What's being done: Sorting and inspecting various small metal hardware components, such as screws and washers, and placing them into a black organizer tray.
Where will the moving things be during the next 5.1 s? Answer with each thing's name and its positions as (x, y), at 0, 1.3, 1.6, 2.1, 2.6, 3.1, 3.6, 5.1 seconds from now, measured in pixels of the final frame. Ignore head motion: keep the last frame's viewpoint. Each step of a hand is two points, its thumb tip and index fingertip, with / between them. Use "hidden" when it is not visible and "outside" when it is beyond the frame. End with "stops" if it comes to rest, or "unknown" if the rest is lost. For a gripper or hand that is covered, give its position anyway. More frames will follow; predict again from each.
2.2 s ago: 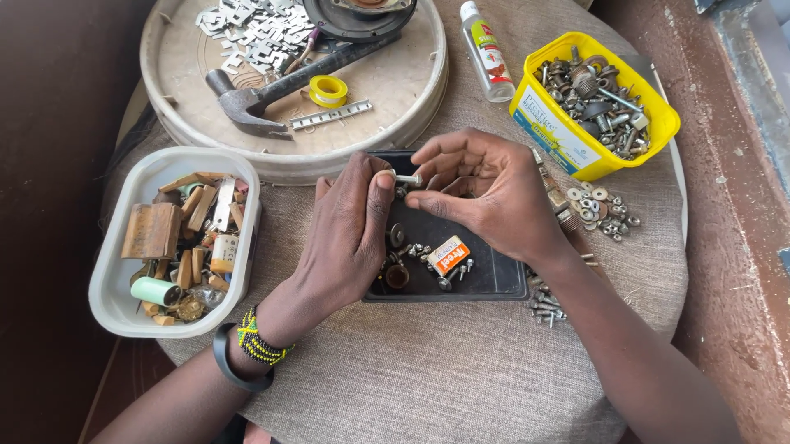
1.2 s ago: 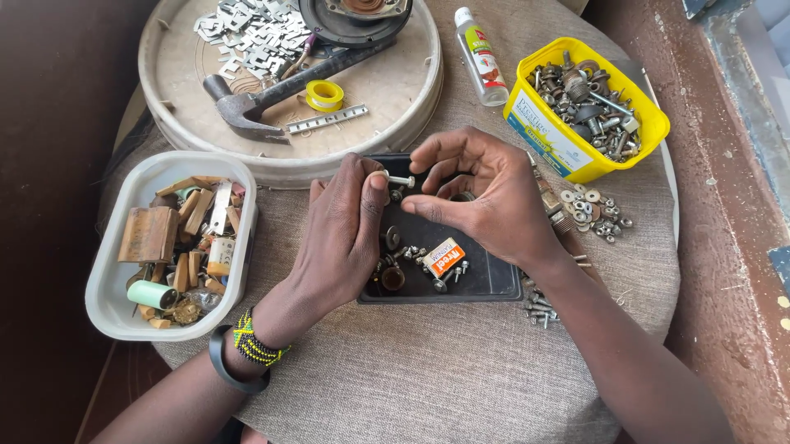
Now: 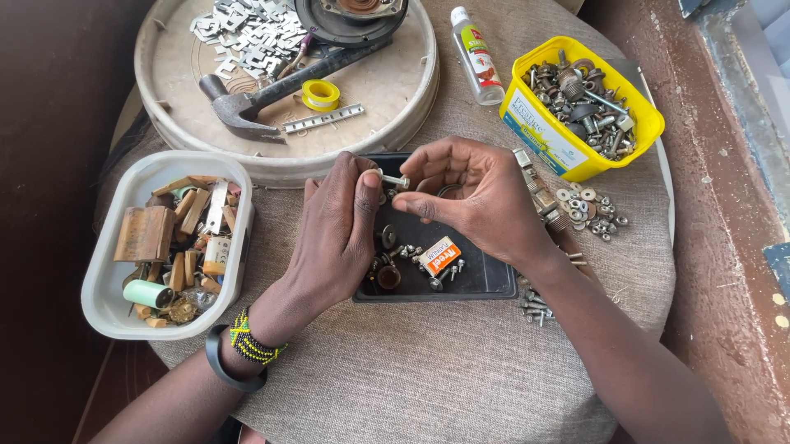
long silver bolt: (390, 179) (389, 178) (390, 177) (390, 176) (397, 183) (417, 203) (417, 213) (419, 219)
small metal washer: (379, 174) (376, 172) (378, 173) (377, 172) (384, 178) (407, 195) (404, 211) hidden
left hand: (370, 177)/(377, 193) (368, 175)/(381, 185) (369, 175)/(382, 187) (365, 176)/(376, 194) (374, 183)/(381, 197) (395, 203)/(402, 204) (397, 203)/(379, 232) (404, 223)/(398, 227)
right hand: (395, 208)/(405, 174) (404, 197)/(397, 168) (405, 192)/(403, 158) (565, 170)/(571, 151) (593, 197)/(572, 183) (405, 230)/(408, 186) (404, 222)/(401, 200) (415, 223)/(410, 209)

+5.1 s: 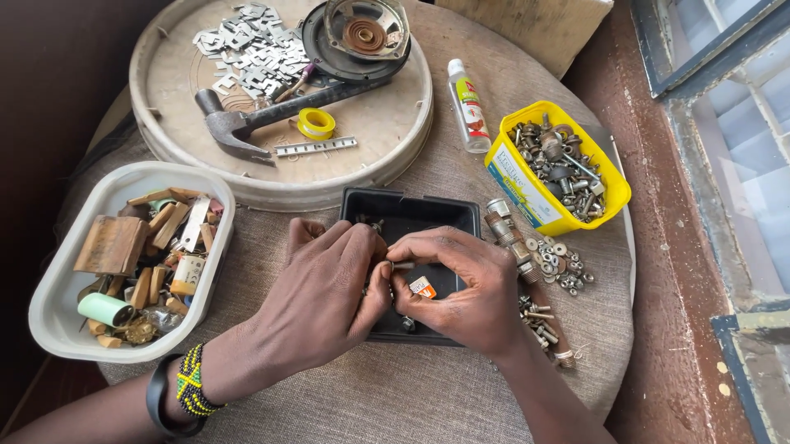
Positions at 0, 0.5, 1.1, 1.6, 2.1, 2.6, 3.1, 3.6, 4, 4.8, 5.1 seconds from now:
long silver bolt: (400, 265) (395, 273) (395, 266) (403, 267) (401, 259) (389, 265) (374, 252) (406, 270) (409, 282) (455, 394) (481, 417)
small metal washer: hidden (388, 275) (395, 266) (400, 268) (406, 260) (403, 266) (421, 250) hidden hidden hidden hidden
left hand: (385, 268)/(378, 270) (381, 261)/(357, 299) (380, 257)/(375, 287) (388, 270)/(375, 282) (386, 263)/(384, 258) (374, 258)/(364, 294) (355, 240)/(356, 283) (393, 275)/(378, 282) (395, 286)/(383, 288) (444, 404)/(449, 372) outside/(444, 395)
right hand: (396, 269)/(392, 256) (398, 281)/(391, 263) (395, 274)/(397, 257) (394, 274)/(402, 260) (400, 264)/(399, 249) (396, 274)/(399, 253) (412, 251)/(420, 237) (570, 208)/(573, 202) (592, 333)/(597, 325) (469, 394)/(467, 379) (509, 429)/(493, 418)

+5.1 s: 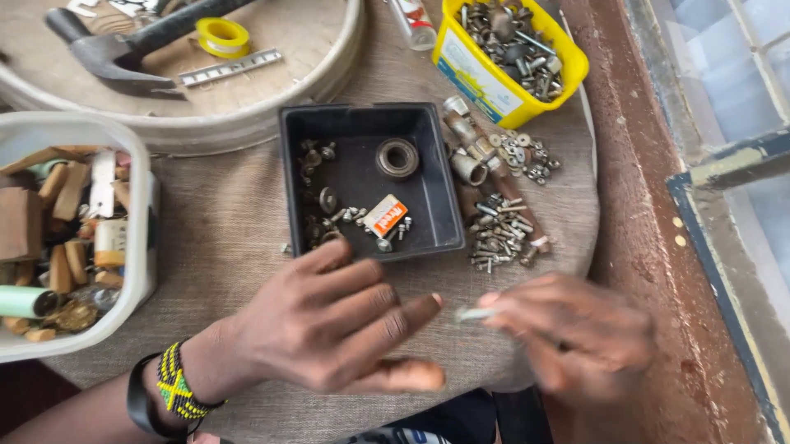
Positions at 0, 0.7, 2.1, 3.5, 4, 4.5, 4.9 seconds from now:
long silver bolt: (475, 314) (523, 200) hidden hidden hidden hidden hidden
short bolt with washers and nut: hidden hidden (337, 158) (355, 165) (350, 167) (344, 167) (354, 161)
left hand: (446, 386)/(435, 300) (256, 202)/(296, 243) (318, 163)/(313, 142) (338, 174)/(341, 175) (337, 173)/(329, 189) (333, 162)/(331, 197) (341, 172)/(343, 169)
right hand: (504, 318)/(487, 312) (537, 200)/(534, 188) (343, 166)/(343, 149) (363, 178)/(358, 156) (353, 176)/(350, 156) (347, 170)/(348, 156) (358, 171)/(354, 151)

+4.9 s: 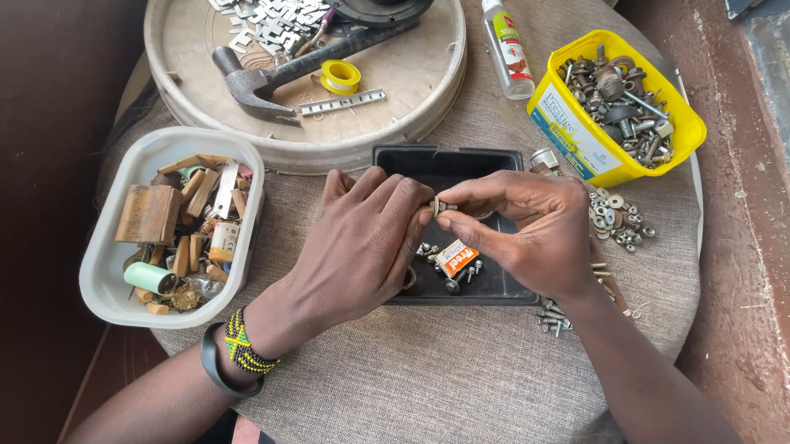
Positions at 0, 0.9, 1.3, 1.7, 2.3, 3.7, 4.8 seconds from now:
left hand: (428, 216)/(428, 211) (425, 218)/(422, 228) (426, 218)/(418, 232) (430, 221)/(430, 213) (420, 217)/(405, 239) stops

